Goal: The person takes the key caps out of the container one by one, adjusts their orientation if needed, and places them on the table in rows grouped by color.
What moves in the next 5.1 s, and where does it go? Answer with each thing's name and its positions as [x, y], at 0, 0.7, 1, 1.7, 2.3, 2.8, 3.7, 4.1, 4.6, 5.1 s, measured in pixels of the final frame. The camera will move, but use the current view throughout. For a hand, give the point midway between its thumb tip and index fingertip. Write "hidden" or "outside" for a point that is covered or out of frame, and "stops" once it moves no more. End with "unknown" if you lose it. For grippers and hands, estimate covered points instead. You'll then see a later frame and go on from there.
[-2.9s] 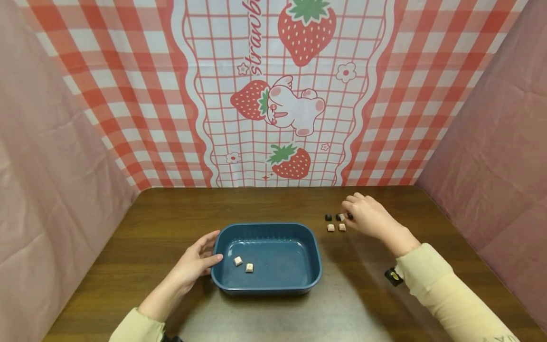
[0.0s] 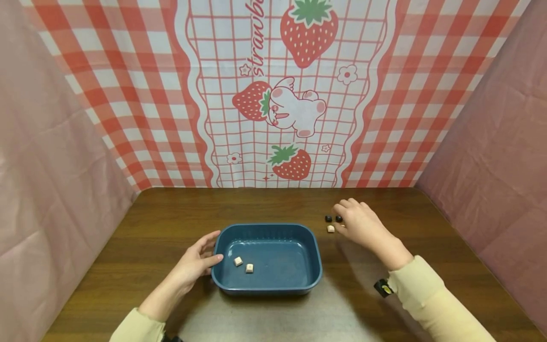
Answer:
cream key cap: [250, 269] [250, 269] [250, 269] [250, 269] [250, 269] [250, 269] [255, 276] [256, 270] [267, 261] [282, 245]
right hand: [338, 221] [306, 226] [288, 234] [261, 257] [255, 264] [256, 268] [258, 276] [260, 270] [271, 261] [287, 247]

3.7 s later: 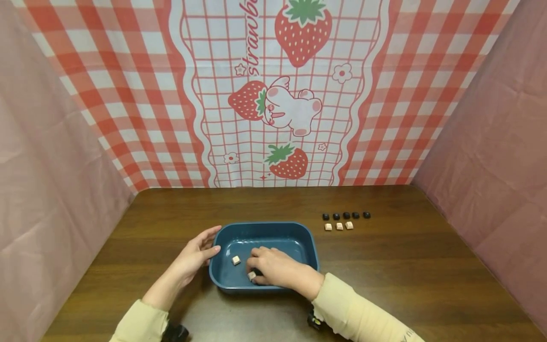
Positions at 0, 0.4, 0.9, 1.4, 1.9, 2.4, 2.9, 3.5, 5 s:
cream key cap: [252, 275] [254, 269] [265, 259] [279, 244] [299, 229] [320, 219] [336, 216] [350, 218] [359, 225]
right hand: [256, 274] [258, 269] [268, 259] [284, 245] [304, 230] [323, 220] [338, 216] [351, 218] [360, 223]

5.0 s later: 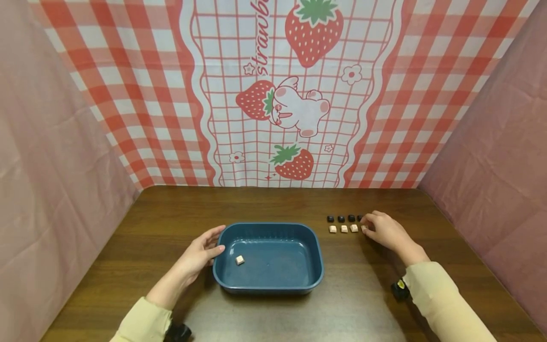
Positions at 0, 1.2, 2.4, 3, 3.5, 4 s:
right hand: [366, 226] [338, 221] [286, 241] [261, 252] [252, 258] [249, 264]

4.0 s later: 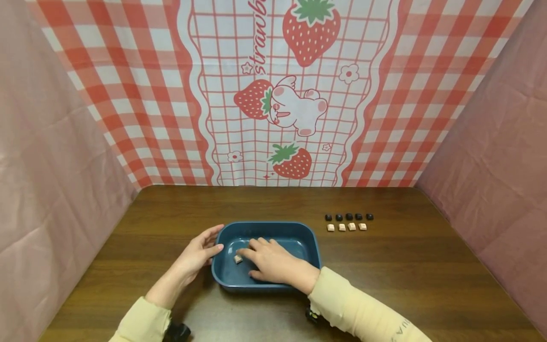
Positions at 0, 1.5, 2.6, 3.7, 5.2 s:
cream key cap: [238, 258] [249, 267] [279, 246] [331, 223] [374, 219]
right hand: [247, 262] [253, 268] [284, 247] [336, 224] [378, 220]

